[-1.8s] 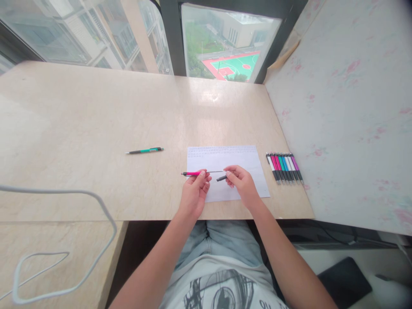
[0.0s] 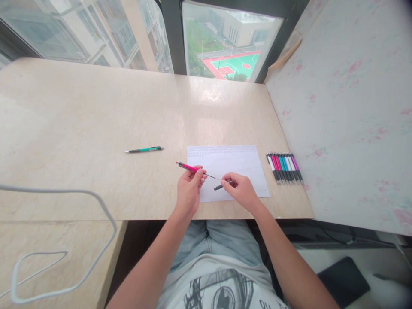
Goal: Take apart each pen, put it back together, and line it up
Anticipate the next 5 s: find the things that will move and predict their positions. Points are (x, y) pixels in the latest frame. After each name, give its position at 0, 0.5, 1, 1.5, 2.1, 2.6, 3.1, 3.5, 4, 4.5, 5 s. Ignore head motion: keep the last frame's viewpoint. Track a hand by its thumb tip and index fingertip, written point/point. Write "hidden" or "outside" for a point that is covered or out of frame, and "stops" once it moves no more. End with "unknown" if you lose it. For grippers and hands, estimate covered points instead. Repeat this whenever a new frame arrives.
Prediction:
pink pen barrel: (187, 167) (186, 165) (183, 160) (193, 162) (196, 162) (199, 161) (205, 165) stops
black pen grip with metal tip: (220, 186) (222, 175) (221, 188) (220, 183) (216, 181) (212, 180) (228, 179) (226, 185) (230, 193) (237, 189) (237, 190)
thin ink refill: (212, 177) (209, 175) (211, 175) (215, 171) (212, 164) (212, 168) (216, 171) stops
left hand: (205, 170)/(202, 168) (202, 169)/(200, 167) (195, 162)/(196, 165) (204, 167)/(204, 171) (208, 168)/(210, 166) (205, 170)/(198, 180) (212, 170)/(201, 179) (220, 190)/(221, 184) (230, 198)/(232, 196) (227, 196)/(234, 192) (236, 193)/(238, 199)
right hand: (222, 182)/(222, 185) (225, 171)/(223, 169) (220, 183)/(219, 187) (222, 177)/(221, 178) (209, 174)/(209, 172) (214, 172)/(214, 174) (228, 171)/(229, 178) (231, 177)/(225, 184) (245, 178)/(247, 202) (241, 177)/(246, 200) (247, 181)/(246, 201)

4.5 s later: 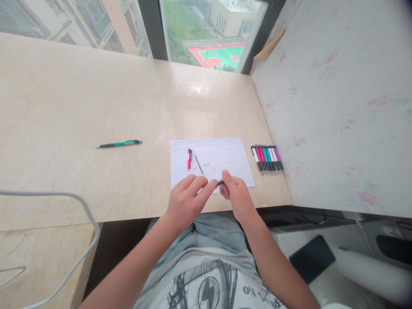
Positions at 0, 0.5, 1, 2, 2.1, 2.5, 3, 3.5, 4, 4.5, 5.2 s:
black pen grip with metal tip: (220, 183) (219, 184) (215, 183) (218, 185) (217, 185) (212, 186) (206, 188) (210, 199) (222, 233) (208, 264) (208, 143)
left hand: (210, 190)/(217, 185) (218, 187)/(220, 192) (214, 189)/(217, 187) (210, 188)/(210, 191) (210, 192)/(210, 192) (215, 196)/(208, 207) (216, 188)/(214, 193) (205, 196)/(218, 186) (219, 228)/(238, 220) (211, 278)/(216, 304) (204, 134)/(212, 141)
right hand: (224, 170)/(229, 193) (229, 173)/(229, 194) (226, 173)/(231, 193) (219, 175)/(227, 197) (217, 179)/(225, 199) (219, 184)/(227, 206) (218, 188)/(218, 201) (219, 218)/(219, 233) (228, 263)/(217, 295) unknown

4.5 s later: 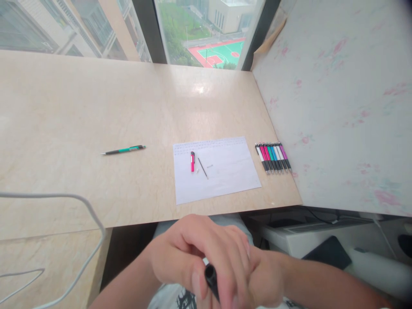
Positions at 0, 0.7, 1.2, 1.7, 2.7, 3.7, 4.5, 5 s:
black pen grip with metal tip: (212, 278) (210, 146) (200, 140) (198, 140) (201, 138) (216, 168) (215, 167) (217, 175)
left hand: (215, 298)/outside (205, 138)/(214, 144) (195, 132)/(204, 135) (193, 130)/(204, 137) (195, 131)/(200, 138) (213, 165)/(222, 177) (218, 172)/(221, 168) (217, 180)/(211, 185)

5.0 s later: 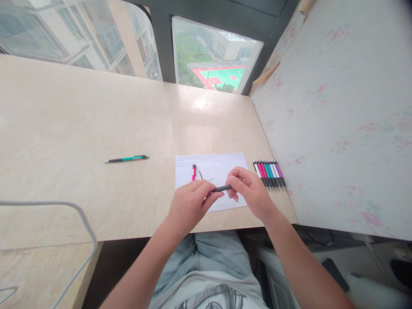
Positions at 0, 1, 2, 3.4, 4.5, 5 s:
black pen grip with metal tip: (221, 189) (222, 203) (219, 194) (204, 191) (213, 197) (211, 200)
left hand: (222, 194)/(215, 198) (217, 208)/(211, 211) (215, 194)/(214, 204) (198, 199)/(201, 199) (215, 202)/(218, 198) (212, 205)/(216, 200)
right hand: (227, 181)/(228, 186) (227, 202)/(225, 207) (220, 198)/(217, 197) (222, 185)/(221, 189) (226, 187)/(223, 206) (222, 194)/(220, 206)

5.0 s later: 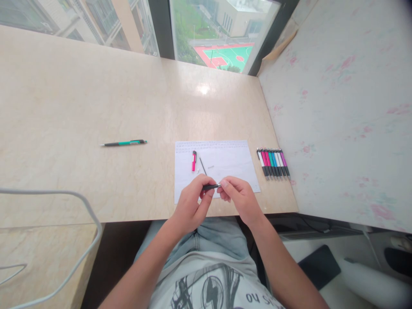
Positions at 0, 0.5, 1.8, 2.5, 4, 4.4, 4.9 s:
left hand: (211, 192)/(215, 188) (213, 190)/(214, 188) (215, 196)/(218, 194) (213, 188)/(214, 194) (229, 248)/(214, 253) (225, 253)/(217, 262) (221, 158)/(211, 169)
right hand: (222, 182)/(219, 194) (221, 189)/(218, 189) (224, 195)/(218, 193) (218, 190)/(217, 194) (235, 247)/(236, 265) (228, 247)/(236, 267) (220, 159)/(226, 170)

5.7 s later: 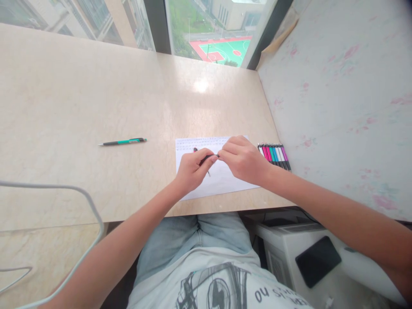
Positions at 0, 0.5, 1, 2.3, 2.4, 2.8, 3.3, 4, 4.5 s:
black pen grip with metal tip: (213, 156) (215, 156) (218, 160) (225, 169) (227, 171) (223, 170) stops
left hand: (217, 158)/(214, 164) (217, 160)/(216, 160) (216, 157)/(214, 171) (222, 174)/(218, 169) (221, 172)/(219, 176) (211, 164)/(213, 189) (219, 171)/(215, 167) (224, 172)/(222, 168) (225, 172)/(226, 165)
right hand: (222, 157)/(224, 166) (222, 160)/(224, 167) (223, 162)/(226, 171) (240, 172)/(240, 169) (240, 170)/(240, 170) (238, 167)/(236, 172) (239, 168)/(236, 164) (232, 173)/(231, 169) (229, 173)/(226, 166)

